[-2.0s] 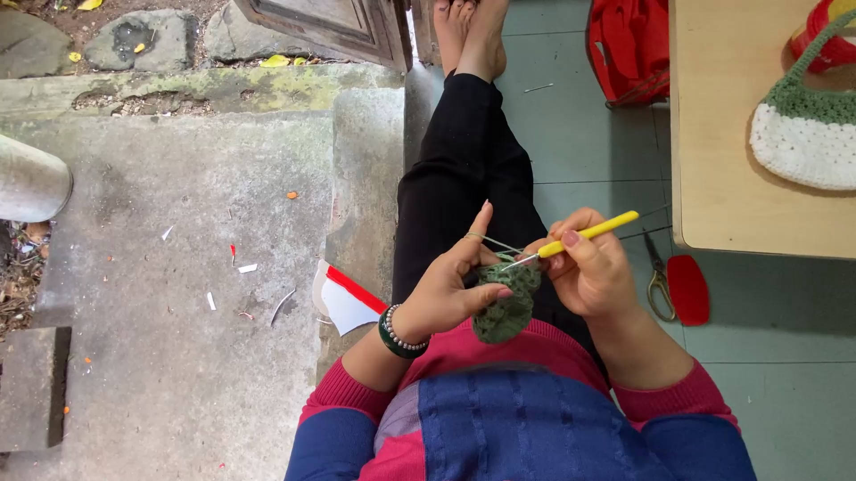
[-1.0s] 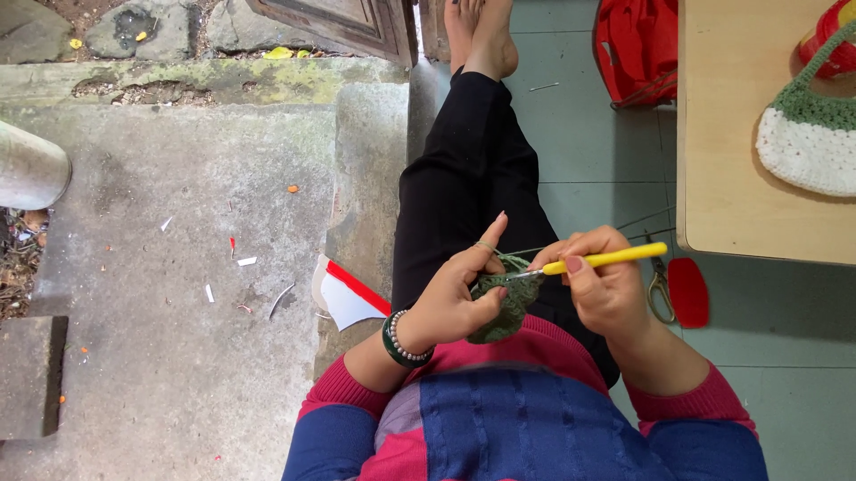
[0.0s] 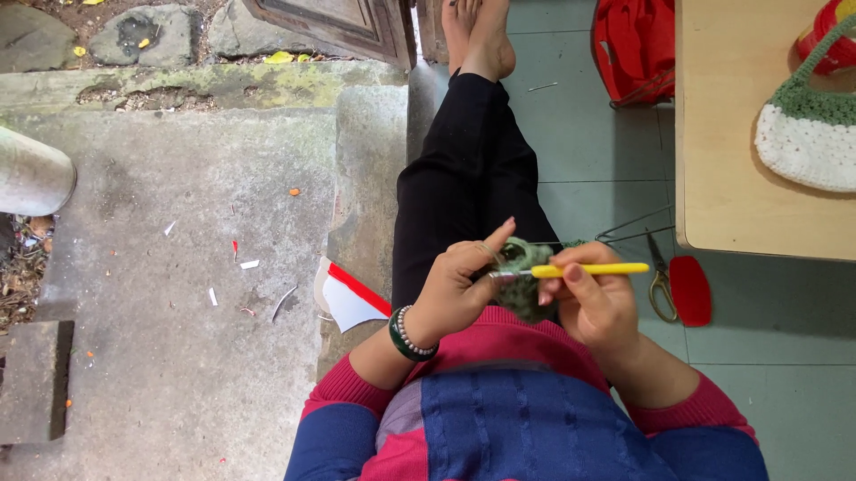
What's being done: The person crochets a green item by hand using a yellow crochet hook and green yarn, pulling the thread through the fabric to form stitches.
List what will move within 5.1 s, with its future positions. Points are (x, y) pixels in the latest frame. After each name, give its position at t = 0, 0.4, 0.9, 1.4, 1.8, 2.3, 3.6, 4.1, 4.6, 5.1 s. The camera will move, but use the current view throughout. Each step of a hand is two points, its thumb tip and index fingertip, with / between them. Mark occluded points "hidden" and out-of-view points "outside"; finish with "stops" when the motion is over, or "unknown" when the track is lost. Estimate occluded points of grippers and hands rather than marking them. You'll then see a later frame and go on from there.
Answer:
yellow crochet hook: (572, 270) (551, 254) (545, 252) (539, 253) (544, 263) (585, 281) (548, 253) (538, 254) (566, 270) (600, 279)
green crochet piece: (526, 283) (502, 260) (493, 293) (500, 260) (518, 256) (513, 310) (505, 288) (491, 255) (505, 271) (501, 308)
left hand: (506, 275)/(509, 225) (516, 274)/(495, 203) (508, 268)/(502, 212) (499, 244)/(484, 206) (506, 254)/(465, 203) (507, 275)/(487, 215) (510, 271)/(450, 195) (497, 248)/(443, 213) (501, 266)/(456, 205) (502, 285)/(482, 213)
right hand: (573, 266)/(559, 258) (561, 246)/(546, 242) (553, 246)/(541, 240) (543, 246)/(535, 242) (557, 260)/(546, 250) (572, 289)/(571, 281) (554, 245)/(543, 240) (546, 245)/(535, 243) (567, 280)/(564, 267) (592, 290)/(582, 283)

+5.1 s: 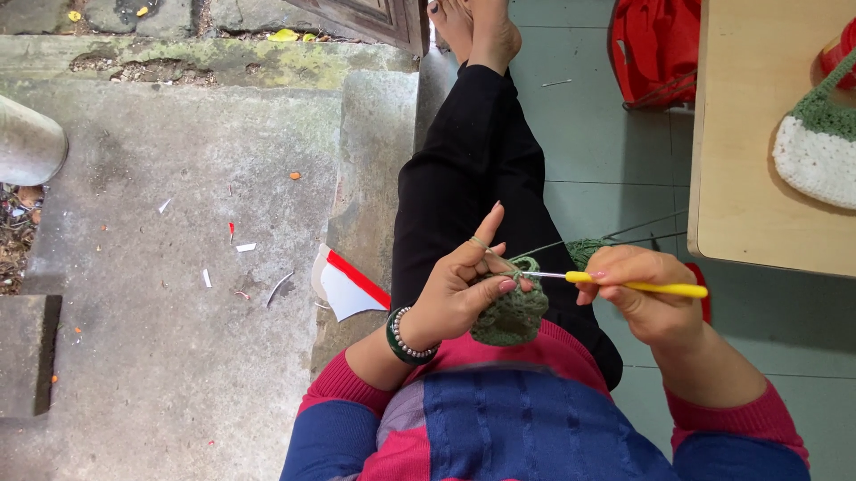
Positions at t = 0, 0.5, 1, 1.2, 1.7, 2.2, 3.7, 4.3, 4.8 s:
yellow crochet hook: (615, 282) (570, 247) (572, 269) (572, 269) (573, 256) (559, 245) (559, 252) (575, 269) (578, 272)
green crochet piece: (511, 306) (511, 309) (514, 298) (521, 306) (508, 314) (546, 321) (516, 300) (510, 306) (508, 311)
left hand: (514, 283)/(497, 208) (524, 292)/(489, 199) (516, 297)/(482, 208) (517, 306)/(488, 202) (485, 261)/(498, 213) (489, 276)/(482, 274) (499, 277)/(523, 222) (517, 285)/(520, 217) (510, 280)/(504, 222)
right hand: (606, 293)/(596, 284) (570, 239)/(570, 239) (566, 266)/(551, 271) (569, 266)/(552, 271) (572, 248)/(562, 259) (546, 235)/(544, 249) (552, 242)/(538, 253) (570, 275)/(561, 273) (558, 273)/(574, 269)

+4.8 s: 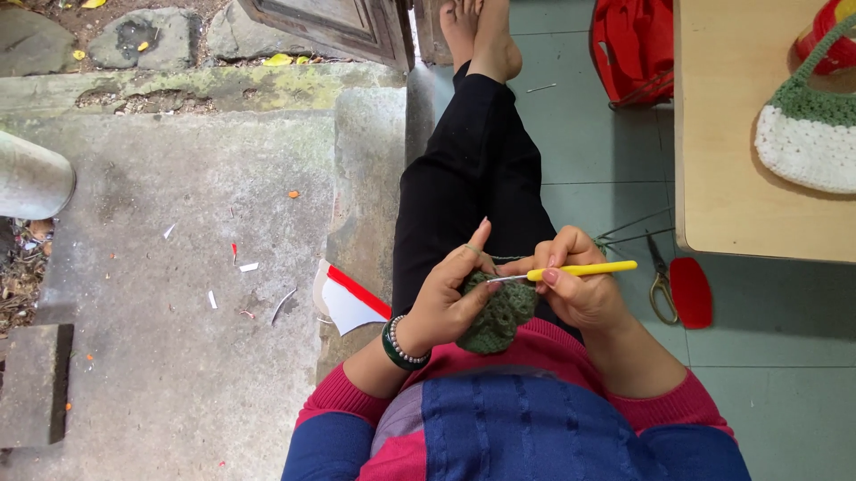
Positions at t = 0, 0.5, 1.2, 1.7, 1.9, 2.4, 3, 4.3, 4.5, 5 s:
yellow crochet hook: (564, 271) (538, 309) (544, 323) (565, 332) (587, 307) (549, 269) (549, 276) (563, 270) (559, 271) (559, 275)
green crochet piece: (498, 314) (497, 321) (495, 309) (501, 308) (503, 289) (496, 291) (517, 267) (510, 283) (511, 278) (516, 273)
left hand: (498, 283)/(488, 225) (499, 293)/(485, 223) (495, 292)/(481, 222) (491, 293)/(493, 222) (496, 292)/(496, 286) (500, 278)/(489, 218) (507, 266)/(475, 213) (521, 293)/(508, 224) (514, 284)/(497, 218) (514, 271)/(483, 215)
right hand: (544, 274)/(560, 269) (517, 298)/(529, 306) (516, 302)/(522, 303) (532, 325)/(523, 316) (560, 302)/(544, 301) (553, 263)/(538, 260) (551, 277)/(537, 263) (563, 263)/(548, 257) (560, 263)/(540, 258) (562, 276)/(546, 264)

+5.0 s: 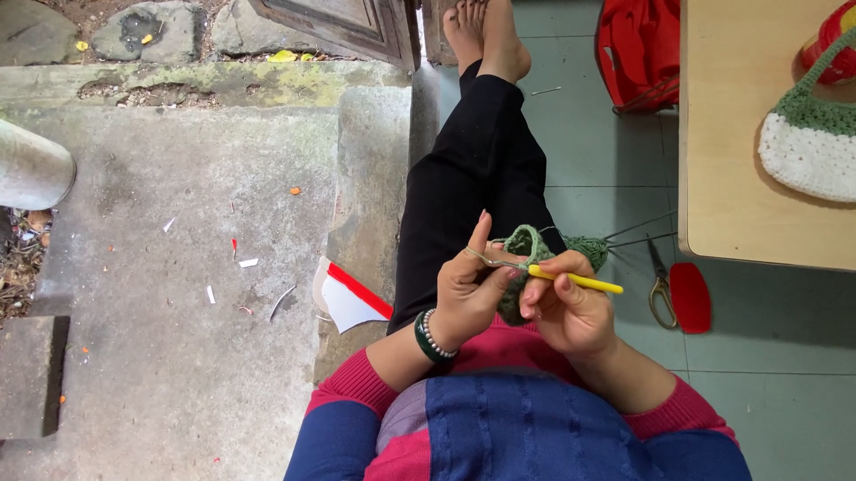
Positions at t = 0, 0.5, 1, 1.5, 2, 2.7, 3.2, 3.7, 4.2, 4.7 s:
yellow crochet hook: (562, 277) (603, 294) (599, 296) (629, 287) (612, 292) (553, 296) (583, 277) (559, 289) (553, 288) (597, 257)
green crochet piece: (519, 274) (515, 300) (513, 302) (511, 301) (512, 297) (516, 286) (509, 299) (509, 305) (505, 292) (504, 296)
left hand: (517, 271)/(487, 215) (516, 291)/(503, 230) (522, 299)/(498, 222) (524, 290)/(523, 261) (523, 285)/(521, 268) (525, 281)/(524, 246) (520, 280)/(517, 239) (518, 280)/(517, 238) (518, 279)/(515, 239) (511, 276)/(504, 235)
right hand: (564, 277)/(548, 266) (586, 307)/(568, 297) (588, 303)/(564, 294) (630, 281)/(596, 281) (578, 272)/(567, 265) (534, 267)/(533, 266) (550, 270)/(543, 255) (542, 261)/(536, 266) (531, 264)/(522, 258) (561, 248)/(549, 226)

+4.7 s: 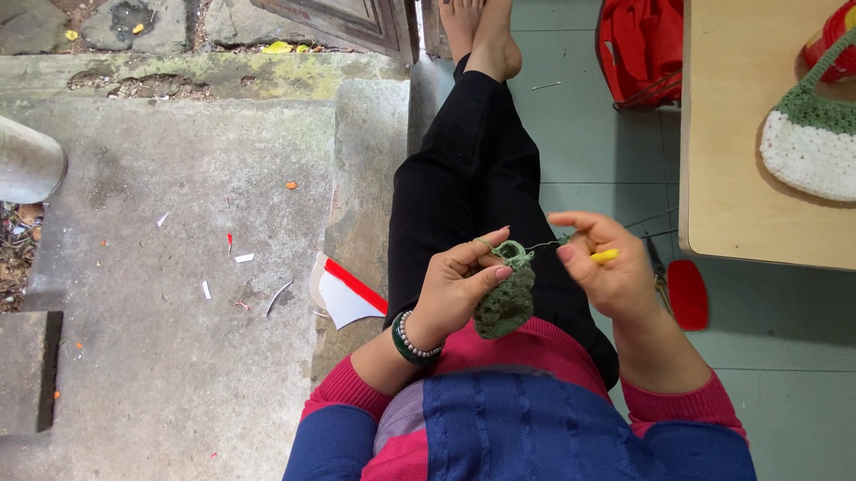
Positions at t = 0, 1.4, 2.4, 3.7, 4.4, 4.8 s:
yellow crochet hook: (599, 257) (550, 269) (592, 294) (592, 298) (560, 259) (545, 266)
green crochet piece: (504, 294) (499, 282) (499, 276) (498, 275) (486, 251) (499, 282)
left hand: (512, 274)/(505, 233) (513, 274)/(512, 270) (509, 266)/(509, 260) (506, 266)/(506, 258) (515, 270)/(527, 267) (512, 266)/(509, 253)
right hand: (563, 247)/(551, 224) (526, 253)/(527, 249) (578, 283)/(556, 274) (575, 284)/(553, 278) (528, 262)/(521, 257) (520, 261)/(516, 256)

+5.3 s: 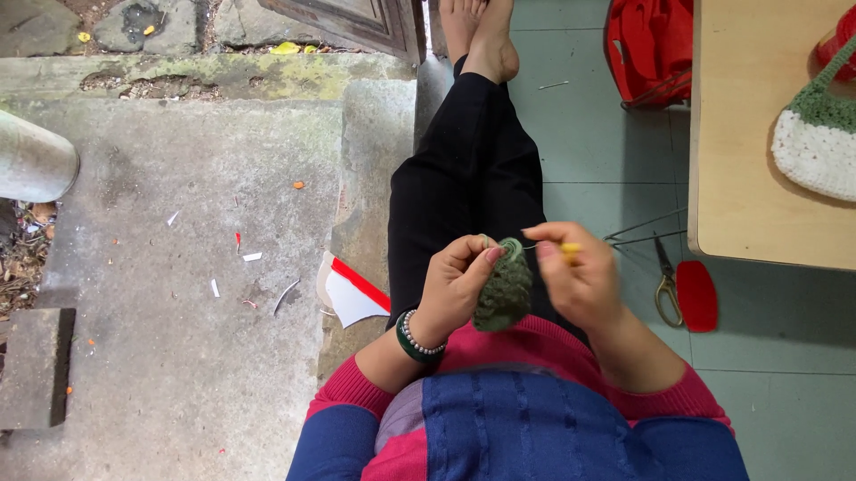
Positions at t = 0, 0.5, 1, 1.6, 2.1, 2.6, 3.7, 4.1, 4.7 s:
yellow crochet hook: (570, 251) (583, 293) (573, 303) (546, 283) (546, 277) (578, 301) (555, 299) (559, 292) (548, 291)
green crochet piece: (503, 287) (503, 268) (503, 279) (509, 284) (509, 278) (534, 286) (521, 280) (519, 314) (511, 319)
left hand: (501, 252)/(505, 256) (509, 254)/(511, 252) (507, 254)/(510, 247) (518, 282)/(466, 206) (480, 265)/(497, 240) (426, 261)/(430, 269) (522, 309)/(500, 213) (518, 295)/(498, 214) (519, 290)/(495, 215)
right hand: (548, 247)/(529, 240) (581, 287)/(550, 276) (558, 293)/(543, 279) (535, 286)/(529, 262) (548, 273)/(535, 267) (572, 300)/(562, 288) (536, 305)/(523, 280) (546, 297)/(536, 276) (531, 304)/(528, 281)

